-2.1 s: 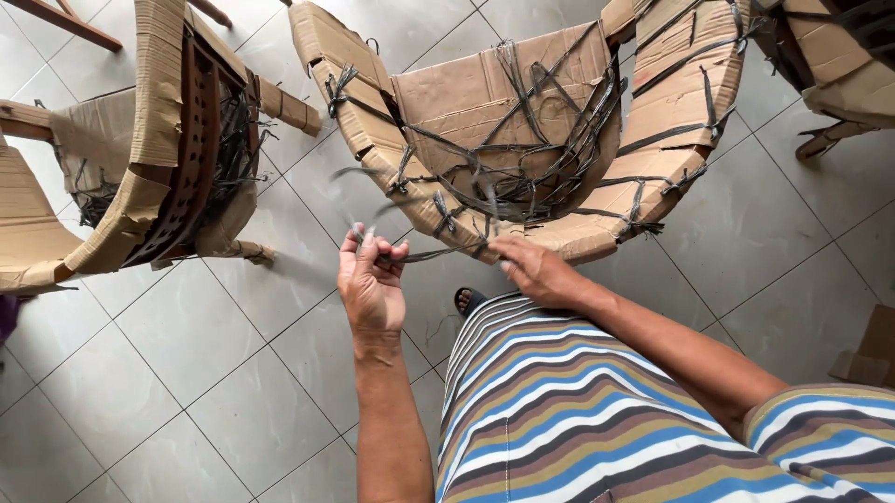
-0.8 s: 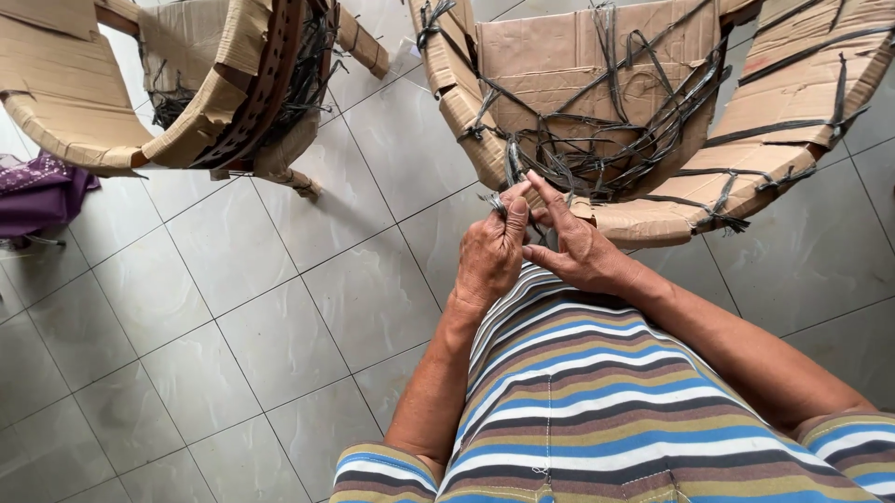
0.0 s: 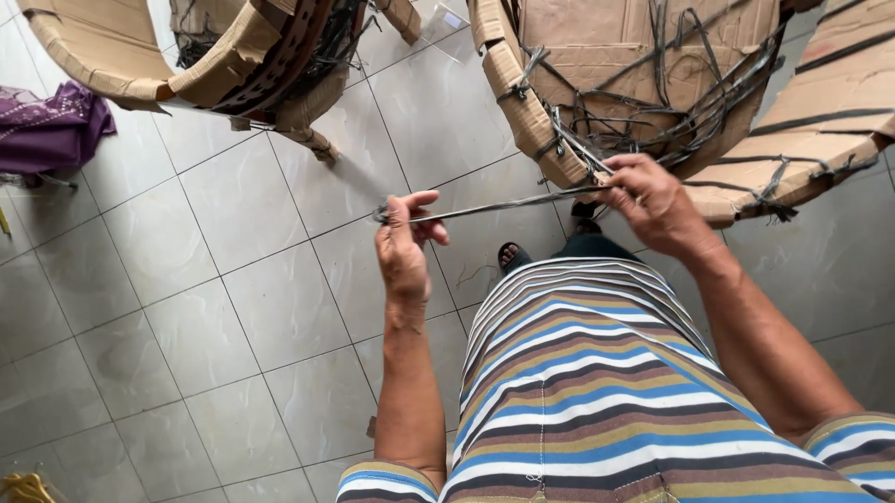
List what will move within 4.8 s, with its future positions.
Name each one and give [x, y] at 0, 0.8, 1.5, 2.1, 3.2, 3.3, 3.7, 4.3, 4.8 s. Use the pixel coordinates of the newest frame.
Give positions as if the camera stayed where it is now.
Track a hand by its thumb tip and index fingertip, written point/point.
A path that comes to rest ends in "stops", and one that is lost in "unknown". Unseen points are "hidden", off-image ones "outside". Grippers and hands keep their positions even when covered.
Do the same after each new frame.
black plastic twine strand: [496, 207] [582, 108] [666, 120] [504, 135] [640, 37] outside [579, 32] [540, 84] [543, 62]
left hand: [388, 201]/[432, 192] [326, 183]/[371, 177] [344, 164]/[373, 177] [503, 125]/[507, 125] [453, 78]/[454, 102] [443, 80]/[448, 95] [454, 83]/[457, 97] [499, 97]/[500, 103] [459, 78]/[447, 90]
right hand: [607, 193]/[608, 195] [830, 21]/[793, 37] outside [516, 136]/[504, 101] [656, 18]/[647, 32] outside/[682, 6] [593, 31]/[587, 40] [535, 74]/[532, 84] [560, 47]/[561, 64]

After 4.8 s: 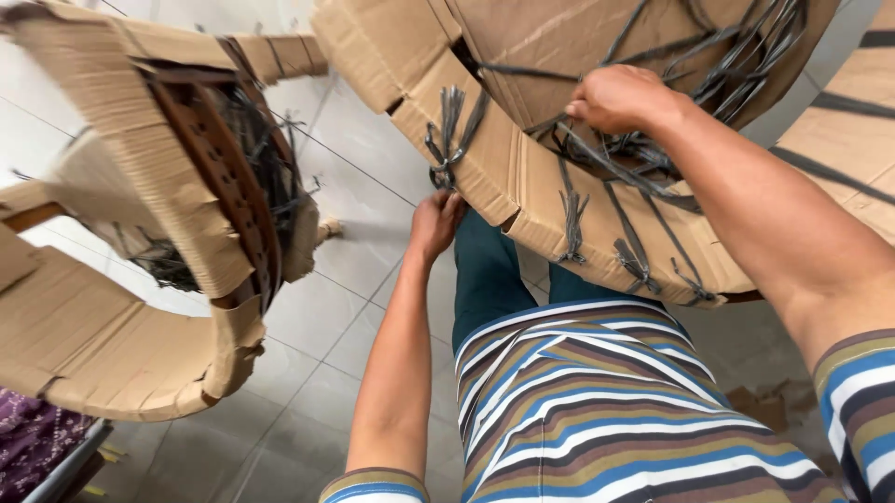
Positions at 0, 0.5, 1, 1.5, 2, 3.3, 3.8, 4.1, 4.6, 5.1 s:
black plastic twine strand: [548, 126] [561, 176] [510, 254] [504, 237] [500, 241] [496, 216] [489, 213] [480, 219] [488, 227] [495, 211]
left hand: [457, 192]/[454, 216] [404, 293]/[403, 305] [515, 262]/[514, 241] [511, 233]/[513, 234] [499, 246]/[500, 240] [494, 197]/[493, 202] [493, 190]/[497, 201] [474, 174]/[488, 190] [463, 210]/[466, 202] [482, 222]/[474, 229]
right hand: [567, 107]/[572, 112] [686, 131]/[679, 147] [537, 279]/[536, 276] [524, 250]/[503, 201] [505, 226]/[502, 224] [538, 218]/[515, 219] [508, 228]/[495, 197] [487, 239]/[486, 228] [499, 226]/[492, 221] [516, 190]/[509, 195]

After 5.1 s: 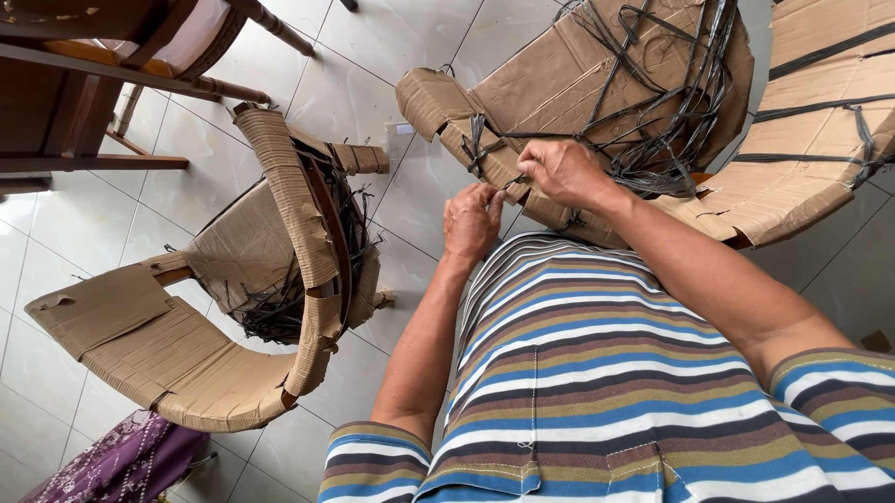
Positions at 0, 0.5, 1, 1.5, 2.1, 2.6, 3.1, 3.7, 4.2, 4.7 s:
left hand: [504, 193]/[499, 202] [488, 185]/[495, 187] [527, 175]/[527, 169] [517, 170]/[519, 169] [515, 187]/[503, 162] [505, 185]/[503, 173] [512, 189]/[506, 185] [494, 194]/[494, 194] [520, 186]/[521, 185] [490, 226]/[491, 226]
right hand: [523, 161]/[520, 170] [565, 147]/[571, 159] [529, 141]/[529, 160] [526, 170]/[517, 172] [519, 171]/[514, 168] [515, 179]/[511, 183] [515, 178]/[513, 184] [546, 156]/[549, 158] [606, 208]/[604, 204] [665, 212]/[661, 206]

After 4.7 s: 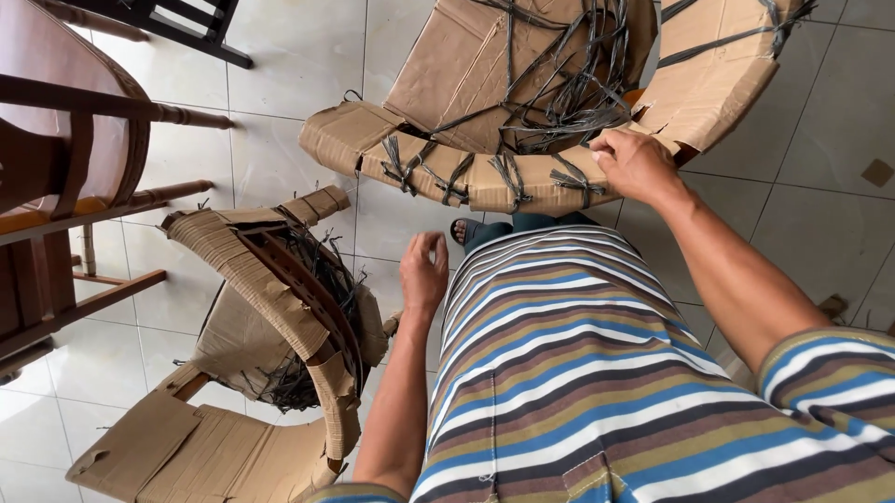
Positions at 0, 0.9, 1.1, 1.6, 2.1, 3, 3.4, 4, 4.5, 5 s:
black plastic twine bunch: hidden [496, 44] [470, 87] [473, 162] [458, 163] [408, 229] [424, 220] [403, 228] [392, 129] [413, 161]
left hand: [440, 239]/[441, 239] [412, 267]/[416, 260] [424, 201]/[431, 189] [375, 178]/[398, 171] [339, 213]/[369, 195] [388, 221]/[398, 192] [408, 227]/[400, 204] [368, 236]/[378, 232] [216, 258]/[230, 250] [400, 164]/[407, 168]
right hand: [600, 156]/[594, 151] [520, 53]/[518, 74] [503, 94]/[504, 113] [550, 137]/[544, 144] [538, 88]/[527, 109] [406, 230]/[409, 232] [417, 199]/[425, 217] [422, 217]/[428, 214] [540, 83]/[534, 78] [423, 152]/[401, 105]

